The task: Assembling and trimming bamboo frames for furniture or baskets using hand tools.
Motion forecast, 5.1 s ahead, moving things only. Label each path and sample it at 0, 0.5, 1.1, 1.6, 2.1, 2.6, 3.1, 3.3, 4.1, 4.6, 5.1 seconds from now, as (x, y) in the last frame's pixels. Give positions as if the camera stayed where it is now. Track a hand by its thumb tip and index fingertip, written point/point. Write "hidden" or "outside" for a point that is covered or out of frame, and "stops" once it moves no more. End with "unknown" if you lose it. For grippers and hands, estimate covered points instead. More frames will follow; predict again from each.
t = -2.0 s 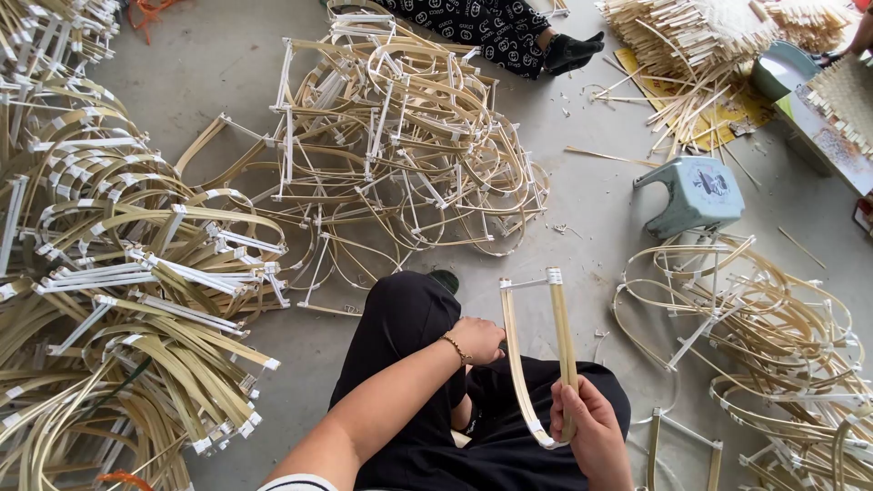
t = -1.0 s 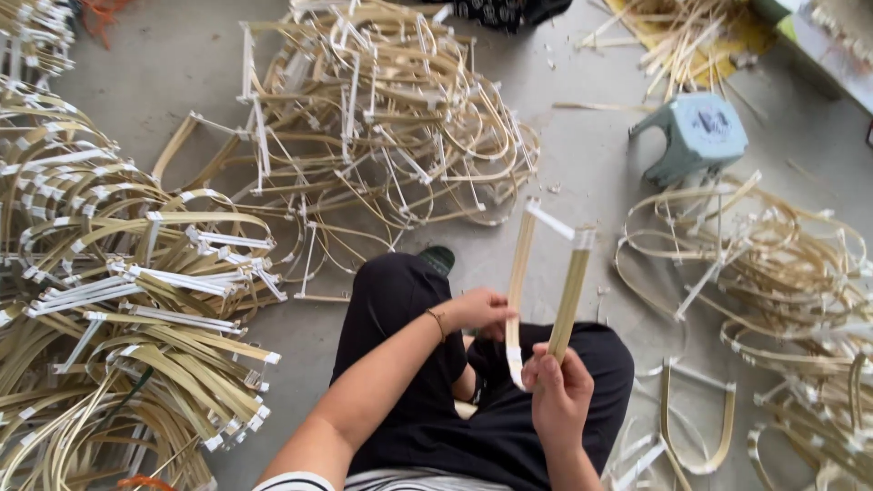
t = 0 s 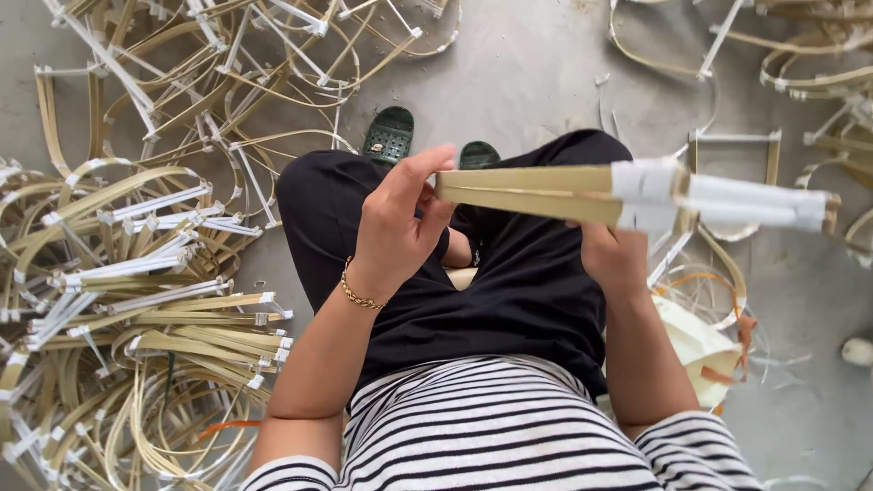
U-shaped bamboo frame with white crossbar: (614, 198) (586, 159) (519, 145) (509, 219) (458, 218) (457, 215) (476, 115) (488, 194) (540, 241) (558, 189) (606, 142)
left hand: (457, 191)/(448, 151) (468, 200)/(464, 161) (416, 174)/(420, 155) (464, 257)/(473, 209) (446, 184)/(448, 157) (427, 190)/(427, 170) (449, 178)/(449, 128) (488, 220)/(457, 146) (521, 254)/(528, 211) (492, 230)/(483, 204) (528, 221)/(520, 193)
right hand: (583, 193)/(577, 177) (557, 195)/(542, 192) (540, 223)/(539, 227) (632, 202)/(597, 256) (506, 184)/(500, 163) (490, 199)/(481, 182) (462, 218)/(493, 148) (560, 218)/(538, 191) (552, 251)/(562, 219) (669, 201)/(635, 183) (700, 284)/(659, 261)

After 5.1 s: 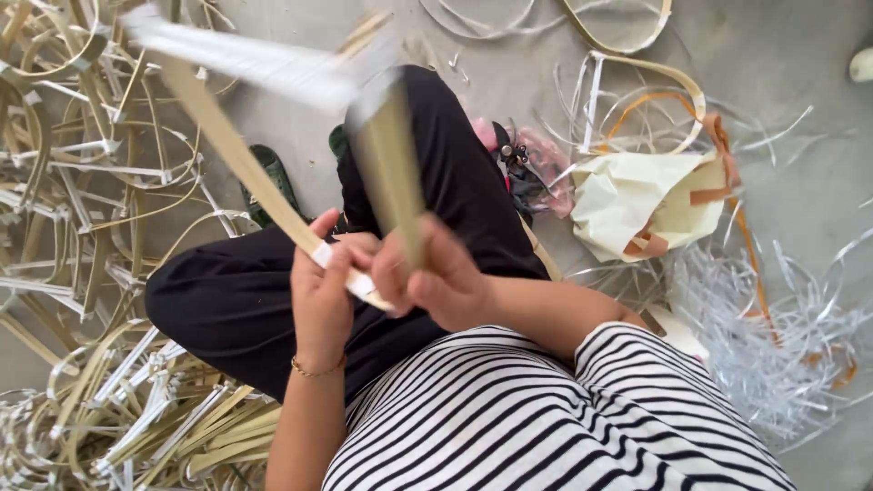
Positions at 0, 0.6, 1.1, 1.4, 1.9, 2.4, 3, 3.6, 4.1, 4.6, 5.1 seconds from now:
U-shaped bamboo frame with white crossbar: (307, 150) (222, 185) (294, 198) (315, 178) (302, 218) (240, 189) (323, 168) (302, 205) (266, 248) (282, 244) (319, 259)
grey work glove with red cuff: (525, 180) (527, 170) (525, 98) (303, 268) (265, 161) (305, 221) (311, 229) (331, 172) (338, 223) (509, 127) (516, 163)
left hand: (344, 246)/(333, 214) (327, 252)/(332, 226) (326, 276)/(319, 231) (335, 281)/(338, 273) (324, 308)/(325, 270) (209, 315)/(172, 281) (324, 288)/(321, 246) (329, 312)/(339, 270) (215, 303)/(179, 282) (219, 286)/(209, 261) (240, 297)/(216, 267)
right hand: (454, 255)/(404, 260) (522, 188)/(535, 175) (538, 126)/(532, 88) (306, 269)/(321, 240) (261, 160)/(279, 154) (308, 209)/(317, 222) (306, 232)/(314, 220) (313, 202)/(310, 179) (329, 248)/(339, 237) (502, 136)/(508, 117) (454, 183)/(437, 151)

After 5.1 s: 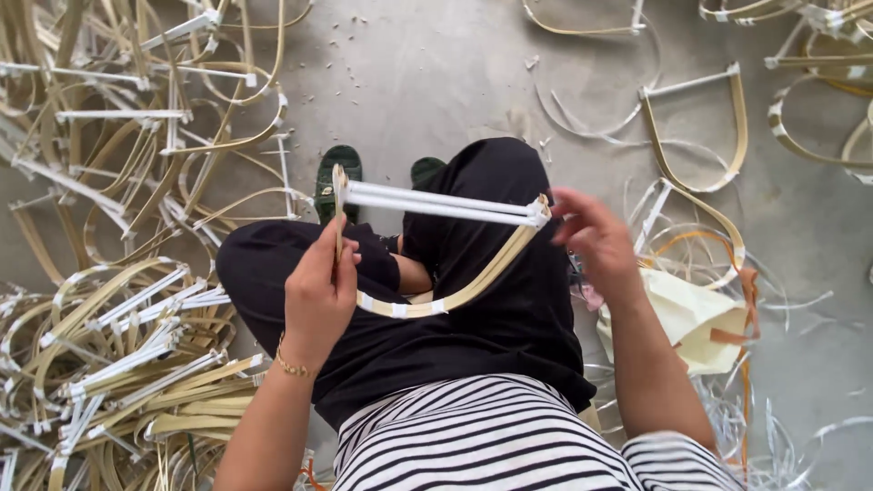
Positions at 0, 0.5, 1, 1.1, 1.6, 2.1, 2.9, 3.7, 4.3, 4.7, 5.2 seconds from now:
U-shaped bamboo frame with white crossbar: (430, 245) (471, 319) (393, 266) (336, 274) (344, 296) (350, 301) (385, 346) (390, 400) (383, 393) (389, 390) (381, 382)
grey work glove with red cuff: (592, 233) (577, 255) (577, 255) (577, 255) (577, 255) (578, 210) (584, 220) stops
red-handled pruning shears: hidden (575, 229) (575, 229) (575, 229) (576, 220) (626, 192) (558, 235) (474, 299) (488, 280) (484, 293) (509, 260)
left hand: (348, 249)/(343, 215) (468, 257)/(480, 215) (416, 182)/(431, 179) (412, 187)/(425, 179) (405, 211)/(418, 218) (411, 218)/(427, 226) (430, 241)/(450, 221) (425, 276)/(440, 237) (413, 271)/(427, 243) (414, 268)/(426, 233) (413, 267)/(427, 236)
right hand: (568, 230)/(557, 198) (512, 243)/(503, 239) (597, 204)/(601, 197) (572, 239)/(576, 236) (570, 249)/(584, 238) (608, 207)/(622, 200) (566, 236)/(570, 203) (510, 332)/(509, 315) (519, 305)/(519, 276) (511, 314)/(510, 288) (526, 324)/(499, 267)

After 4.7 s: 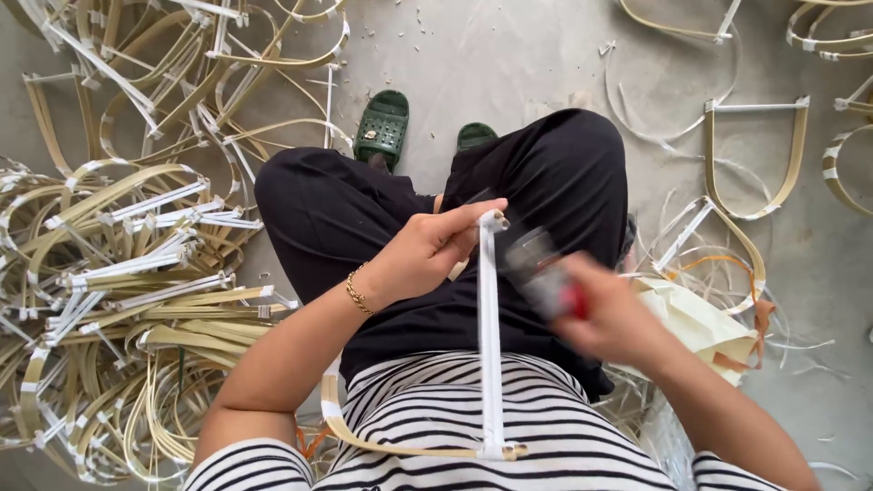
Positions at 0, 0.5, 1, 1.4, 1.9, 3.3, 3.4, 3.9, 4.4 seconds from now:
U-shaped bamboo frame with white crossbar: (423, 348) (416, 338) (430, 342) (428, 326) outside hidden hidden hidden hidden
U-shaped bamboo frame with white crossbar: (756, 157) (756, 157) (756, 157) (756, 157) (756, 157) (751, 25) (707, 29) (624, 107) (530, 115)
red-handled pruning shears: (543, 276) (573, 249) (556, 267) (539, 256) (641, 207) (650, 167) hidden hidden hidden
left hand: (476, 234)/(498, 201) (475, 232)/(495, 205) (495, 229)/(508, 226) (489, 225)/(502, 220) (148, 14)/(164, 32) (448, 127)/(453, 101) (535, 135)/(529, 86) (472, 168)/(472, 128) (436, 164)/(433, 132)
right hand: (553, 304)/(558, 279) (566, 317)/(552, 255) (566, 320)/(551, 246) (550, 286)/(548, 250) (622, 230)/(644, 212) (821, 103)/(839, 70) (819, 121)/(797, 95) (649, 149)/(643, 130) (598, 157)/(577, 151)

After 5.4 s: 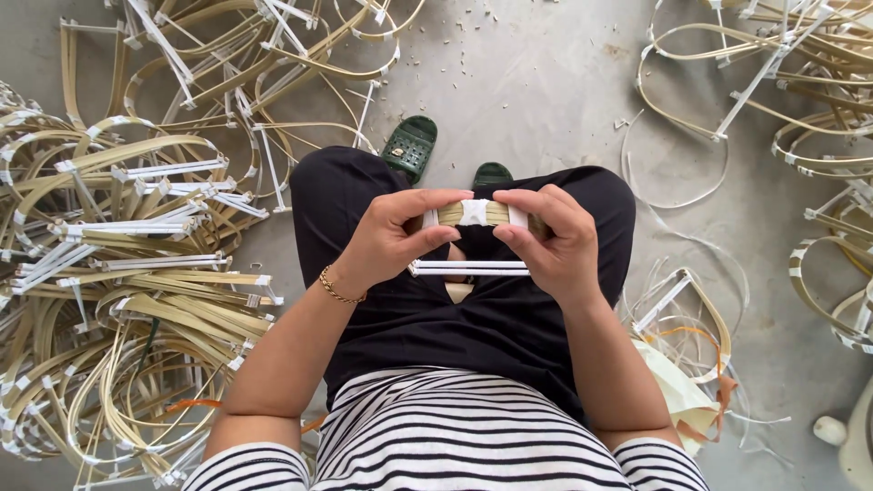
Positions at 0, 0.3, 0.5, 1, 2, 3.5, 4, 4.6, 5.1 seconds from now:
U-shaped bamboo frame with white crossbar: (471, 239) (459, 233) (453, 229) (474, 191) (502, 272) (508, 231) (506, 237) (496, 141) (516, 167)
left hand: (455, 237)/(468, 201) (440, 228)/(445, 191) (426, 220)/(430, 183) (468, 239)/(468, 191) (479, 252)/(475, 237) (432, 177)/(437, 161) (445, 179)/(450, 156) (515, 219)/(522, 202) (520, 231)/(530, 220)
right hand: (492, 231)/(504, 194) (482, 219)/(491, 191) (481, 215)/(484, 192) (524, 220)/(522, 182) (530, 250)/(530, 232) (570, 307)/(548, 318) (585, 306)/(555, 317) (655, 251)/(660, 249) (614, 285)/(621, 285)

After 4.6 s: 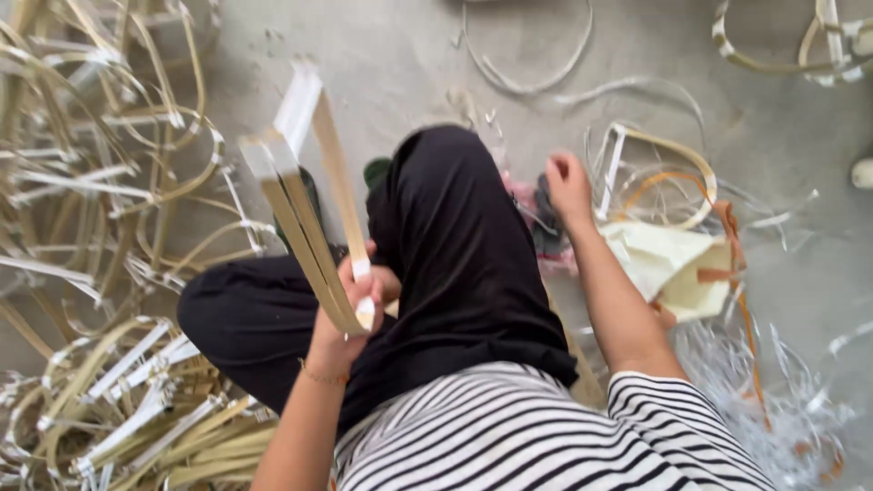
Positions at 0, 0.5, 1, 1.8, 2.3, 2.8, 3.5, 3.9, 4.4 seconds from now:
U-shaped bamboo frame with white crossbar: (314, 205) (352, 208) (378, 198) (388, 200) (376, 221) (262, 241) (379, 260) (395, 257) (416, 222)
grey work glove with red cuff: (547, 211) (541, 221) (349, 227) (388, 258) (368, 263) (397, 258) (357, 216) (366, 194) (560, 230)
left hand: (365, 273)/(367, 246) (377, 280)/(388, 255) (374, 291)/(372, 252) (401, 290)/(398, 288) (399, 295)/(389, 271) (269, 321)/(238, 309) (365, 333)/(375, 319) (378, 332)/(385, 305) (368, 292)/(365, 264)
right hand: (550, 169)/(556, 161) (548, 212)/(556, 206) (375, 256)/(373, 222) (388, 264)/(385, 248) (367, 273)/(364, 246) (406, 236)/(391, 252) (347, 228)/(349, 213) (361, 214)/(362, 197) (557, 247)/(579, 206)

